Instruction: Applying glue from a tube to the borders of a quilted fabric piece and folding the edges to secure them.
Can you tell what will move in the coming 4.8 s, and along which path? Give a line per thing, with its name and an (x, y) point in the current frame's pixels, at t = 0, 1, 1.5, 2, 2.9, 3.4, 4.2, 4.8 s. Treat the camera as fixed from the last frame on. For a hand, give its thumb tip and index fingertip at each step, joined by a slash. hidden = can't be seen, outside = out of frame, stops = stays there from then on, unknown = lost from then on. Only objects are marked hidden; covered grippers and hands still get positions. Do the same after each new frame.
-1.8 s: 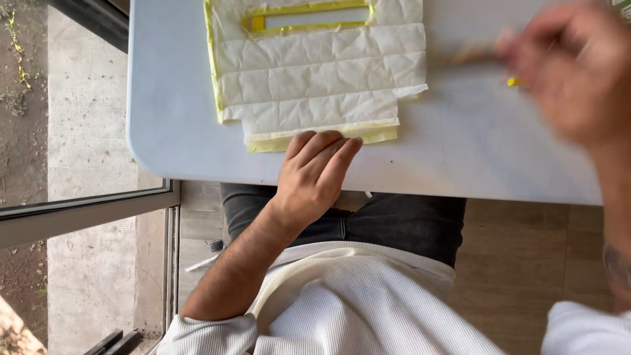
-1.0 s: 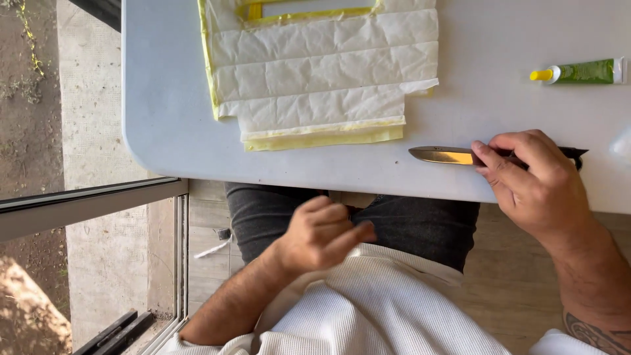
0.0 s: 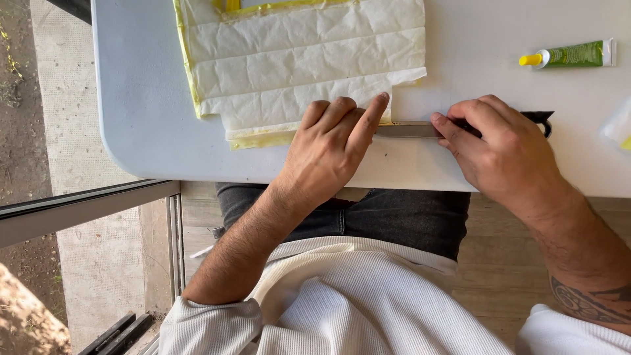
large black-handled metal scissors: (454, 128) outside outside stops
left hand: (357, 117)/(380, 94) (351, 114)/(371, 83) (351, 113)/(372, 83) (357, 108)/(369, 89) (326, 120)/(324, 89) (317, 115)/(328, 102) (322, 122)/(323, 112) (326, 126)/(319, 107)
right hand: (444, 124)/(433, 115) outside (390, 115)/(394, 117) (388, 109)/(392, 114) (384, 109)/(399, 111) (380, 109)/(398, 110) (381, 109)/(402, 109) (380, 128)/(384, 123)

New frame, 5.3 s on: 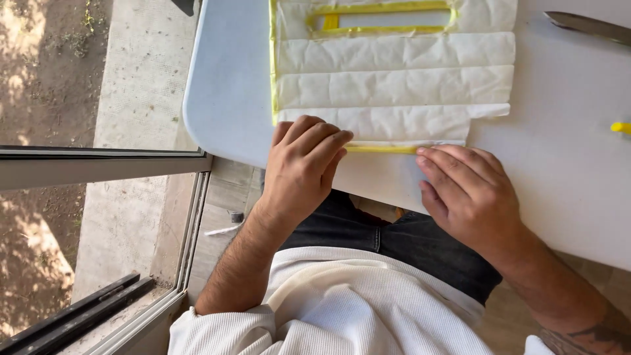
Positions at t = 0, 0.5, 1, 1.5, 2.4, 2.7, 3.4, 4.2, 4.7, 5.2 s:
white quilted fabric with yellow trim: (392, 54) (383, 57) (382, 58) (384, 57) (399, 53) (436, 73) (440, 75) (404, 43) (373, 28) (364, 25)
left hand: (343, 142)/(349, 135) (313, 150)/(311, 138) (305, 149)/(304, 151) (308, 146)/(292, 142) (324, 156)/(313, 118) (309, 145)/(302, 113) (411, 225)/(409, 172) (341, 171)/(356, 146) (318, 172)/(323, 169) (316, 189)/(283, 105)
right hand: (424, 177)/(418, 160) (419, 175)/(417, 160) (425, 170)/(422, 158) (425, 170)/(422, 157) (414, 195)/(415, 171) (419, 228)/(420, 210) (449, 224)/(462, 200) (440, 199)/(475, 149) (367, 201)/(375, 164) (363, 230)/(383, 143)

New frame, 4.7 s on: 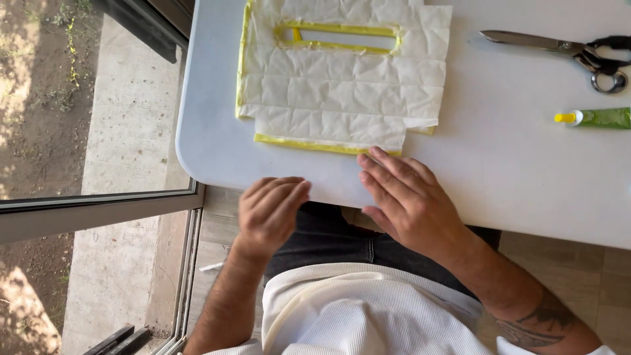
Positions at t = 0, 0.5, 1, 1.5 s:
white quilted fabric with yellow trim: (340, 63) (333, 61) (356, 68) (339, 77)
left hand: (309, 188)/(313, 185) (309, 204)/(271, 133) (289, 178)/(295, 177) (290, 206)/(303, 213)
right hand: (356, 209)/(359, 175) (357, 239)/(364, 157) (383, 207)/(411, 131) (494, 158)/(551, 108)

